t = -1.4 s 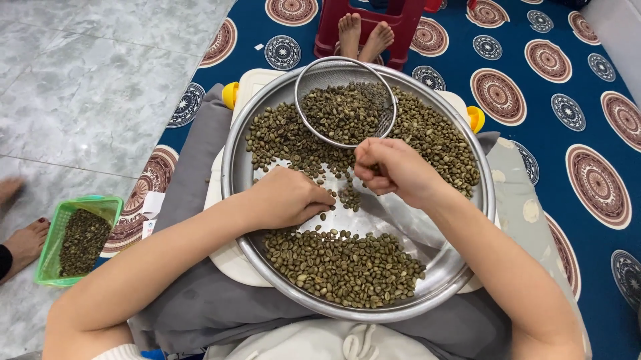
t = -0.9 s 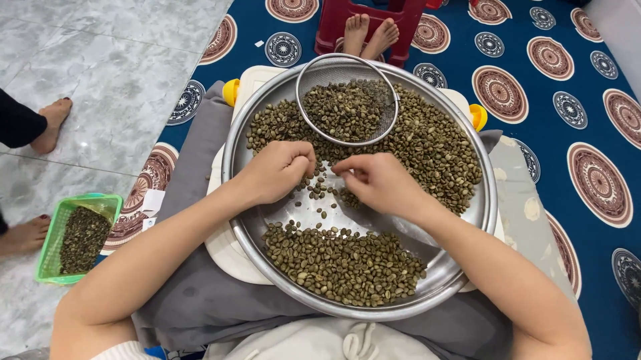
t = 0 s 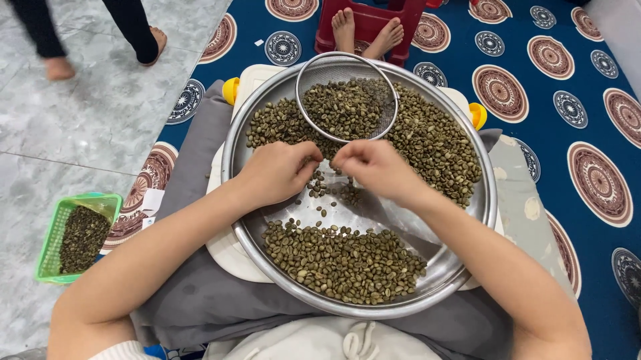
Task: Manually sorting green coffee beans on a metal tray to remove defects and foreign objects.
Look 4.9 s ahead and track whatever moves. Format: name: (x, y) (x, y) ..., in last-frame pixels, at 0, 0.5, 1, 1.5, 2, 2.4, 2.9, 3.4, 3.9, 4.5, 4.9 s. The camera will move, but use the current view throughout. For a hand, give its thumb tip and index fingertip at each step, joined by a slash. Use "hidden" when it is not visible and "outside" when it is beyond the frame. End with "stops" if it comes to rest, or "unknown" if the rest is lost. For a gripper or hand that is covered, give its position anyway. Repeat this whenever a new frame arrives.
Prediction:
small cluster of green coffee beans: (327, 174) (327, 174) (324, 168) (329, 169) (325, 170) (324, 171) (330, 180) (315, 181) (315, 189) (317, 190) (311, 188)
left hand: (310, 163)/(314, 162) (327, 162)/(325, 160) (317, 147)/(315, 153) (316, 159)/(321, 158) (307, 147)/(310, 157) (309, 159)/(317, 164) (319, 179)/(322, 176) (302, 150)/(310, 162) (301, 149)/(308, 152) (305, 153)/(310, 152) (297, 147)/(301, 144)
right hand: (343, 163)/(339, 162) (372, 148)/(363, 148) (343, 164)/(337, 157) (345, 168)/(346, 170) (357, 155)/(350, 162) (342, 165)/(335, 156) (345, 166)/(340, 160) (335, 180)/(330, 165) (337, 176)/(328, 164) (349, 180)/(342, 176) (338, 188)/(340, 188)

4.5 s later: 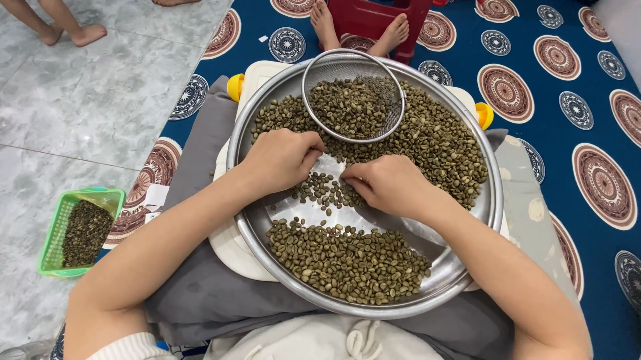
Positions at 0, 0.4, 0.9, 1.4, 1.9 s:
right hand: (355, 179)/(348, 175) (344, 187)/(346, 188) (353, 172)/(342, 179) (339, 168)/(326, 155) (338, 170)/(331, 162)

